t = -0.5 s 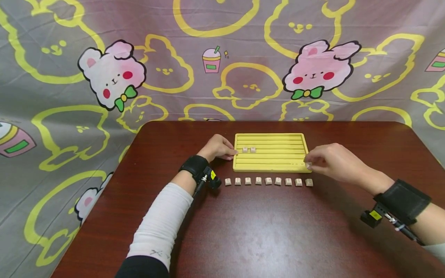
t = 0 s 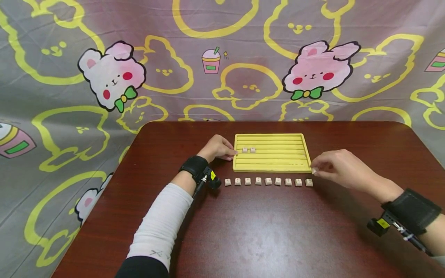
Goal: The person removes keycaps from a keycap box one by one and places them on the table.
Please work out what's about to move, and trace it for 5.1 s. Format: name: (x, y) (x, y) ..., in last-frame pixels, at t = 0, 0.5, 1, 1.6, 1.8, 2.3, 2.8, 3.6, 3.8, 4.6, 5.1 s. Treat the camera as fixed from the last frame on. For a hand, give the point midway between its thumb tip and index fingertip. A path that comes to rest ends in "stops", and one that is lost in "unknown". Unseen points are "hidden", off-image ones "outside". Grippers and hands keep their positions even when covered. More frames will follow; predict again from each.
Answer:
small beige keycap: (314, 171) (318, 174) (319, 177) (321, 180) (321, 181) stops
right hand: (299, 171) (302, 174) (303, 176) (306, 180) (305, 181) (305, 181) (304, 182) (303, 183) (303, 183) (301, 176) (277, 165)

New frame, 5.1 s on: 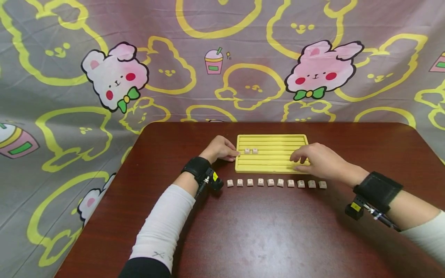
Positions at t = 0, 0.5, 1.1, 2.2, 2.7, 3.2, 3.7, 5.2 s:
small beige keycap: (255, 151) (255, 151) (255, 151) (254, 151) (254, 151) (254, 151) (258, 150) (283, 157)
right hand: (280, 165) (261, 157) (247, 150) (241, 151) (242, 152) (242, 151) (245, 150) (270, 158)

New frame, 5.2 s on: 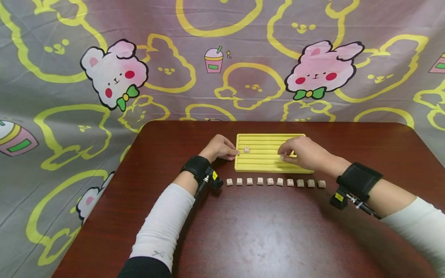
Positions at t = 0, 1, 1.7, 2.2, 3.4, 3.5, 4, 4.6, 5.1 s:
small beige keycap: (282, 157) (303, 165) (318, 171) (324, 174) (335, 179) (335, 179) (335, 182) (334, 186) (333, 187)
right hand: (269, 158) (288, 166) (303, 171) (308, 174) (318, 179) (318, 179) (319, 181) (317, 184) (317, 186)

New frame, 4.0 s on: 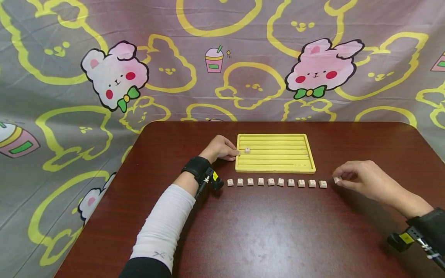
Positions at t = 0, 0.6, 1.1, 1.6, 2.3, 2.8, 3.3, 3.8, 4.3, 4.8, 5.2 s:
right hand: (320, 180) (319, 183) (318, 184) (317, 184) (319, 182) (307, 173) (284, 169) (265, 165) (250, 157) (242, 151) (239, 149)

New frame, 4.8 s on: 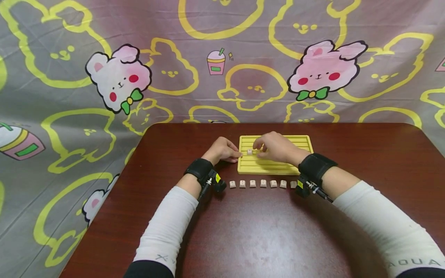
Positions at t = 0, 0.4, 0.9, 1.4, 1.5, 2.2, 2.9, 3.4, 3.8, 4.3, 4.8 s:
small beige keycap: (250, 152) (250, 152) (249, 152) (249, 152) (248, 152) (249, 152) (252, 152) (258, 152) (267, 150) (279, 153) (287, 160)
right hand: (244, 153) (241, 150) (237, 151) (236, 153) (237, 153) (237, 153) (241, 152) (245, 152) (254, 151) (266, 154) (275, 159)

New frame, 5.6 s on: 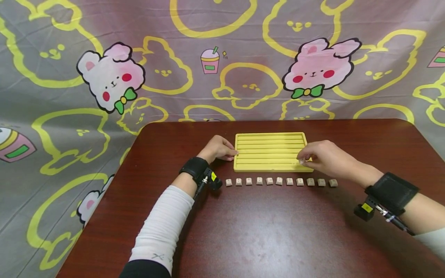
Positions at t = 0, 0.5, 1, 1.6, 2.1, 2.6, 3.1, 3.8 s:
small beige keycap: (301, 162) (311, 166) (325, 171) (337, 177) (343, 180) (346, 182) stops
right hand: (287, 163) (296, 167) (309, 171) (321, 177) (326, 179) (330, 181) stops

